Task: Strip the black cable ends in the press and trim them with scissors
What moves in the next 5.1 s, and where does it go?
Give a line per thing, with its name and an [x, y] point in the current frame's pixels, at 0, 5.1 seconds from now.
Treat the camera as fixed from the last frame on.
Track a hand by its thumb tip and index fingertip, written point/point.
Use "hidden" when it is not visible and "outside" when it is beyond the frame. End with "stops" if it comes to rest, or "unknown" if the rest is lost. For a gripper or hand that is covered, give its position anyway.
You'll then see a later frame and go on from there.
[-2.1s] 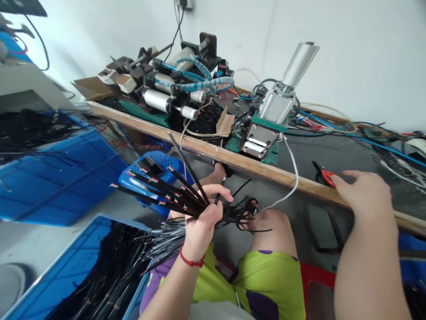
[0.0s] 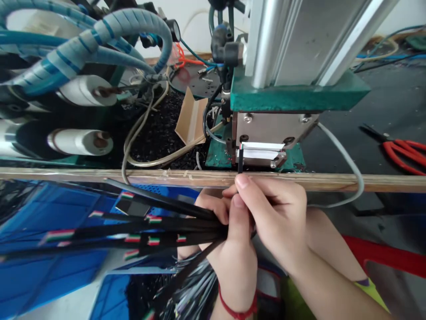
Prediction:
bundle of black cables: [196, 231] [291, 195]
right hand: [227, 179]/[226, 206] [225, 173]/[255, 196]

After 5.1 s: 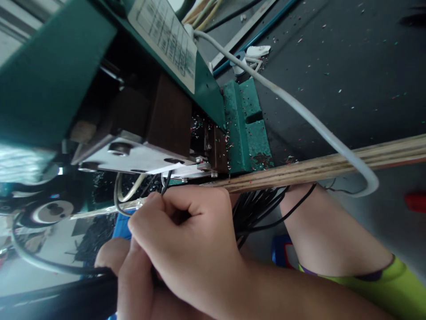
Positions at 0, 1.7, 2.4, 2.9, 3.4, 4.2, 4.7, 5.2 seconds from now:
bundle of black cables: [250, 213] hidden outside outside outside outside hidden outside

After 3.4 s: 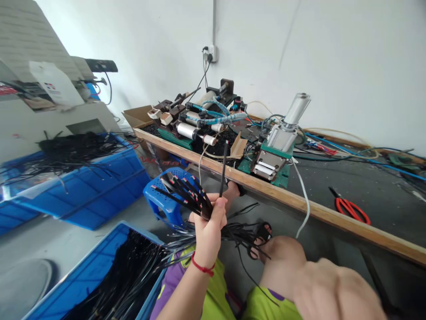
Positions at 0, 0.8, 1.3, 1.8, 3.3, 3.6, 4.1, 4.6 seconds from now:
bundle of black cables: [205, 211] [204, 223] [219, 217] [226, 206] [213, 209] [209, 203] [209, 208] [218, 209]
orange-handled scissors: [349, 207] [349, 207] [349, 207] [349, 207] [349, 207] [346, 201] [355, 198] [285, 253]

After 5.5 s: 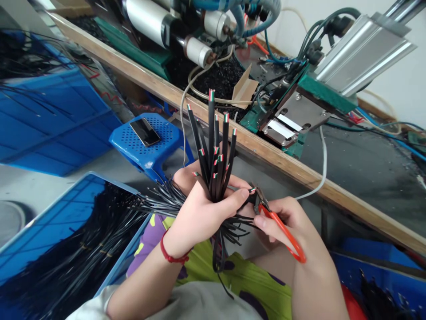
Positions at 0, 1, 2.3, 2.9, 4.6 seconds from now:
bundle of black cables: [215, 187] [217, 190] [219, 190] [220, 190] [191, 181]
orange-handled scissors: [278, 224] [278, 229] [278, 230] [278, 229] [354, 183]
left hand: [255, 193]/[251, 195] [256, 197]/[253, 203] [257, 199]/[254, 210] [258, 198]/[254, 209] [236, 173]/[233, 172]
right hand: [246, 218]/[276, 238] [248, 219]/[271, 245] [243, 223]/[278, 244] [242, 223]/[274, 245] [386, 191]/[372, 190]

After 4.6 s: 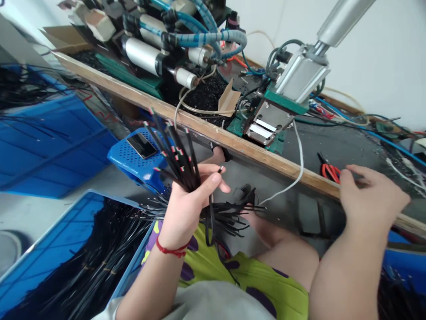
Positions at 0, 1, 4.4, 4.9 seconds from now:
bundle of black cables: [189, 180] [213, 226] outside [213, 267]
left hand: [224, 169]/[223, 170] [206, 231]/[206, 227] unknown
right hand: [349, 173]/[340, 174] [221, 234]/[219, 204] unknown

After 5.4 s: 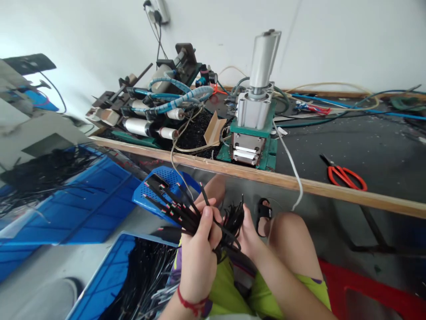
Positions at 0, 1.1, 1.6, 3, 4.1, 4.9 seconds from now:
bundle of black cables: [203, 227] [198, 224] [195, 215] [200, 183] [202, 176] [202, 177]
left hand: [213, 201]/[213, 203] [218, 207]/[213, 205] [207, 199]/[206, 201] [208, 176]/[209, 184] [204, 183]/[211, 189] [203, 185]/[209, 188]
right hand: [240, 203]/[225, 219] [213, 218]/[209, 218] [214, 204]/[211, 205] [236, 156]/[229, 172] [232, 149]/[226, 166] [231, 150]/[227, 166]

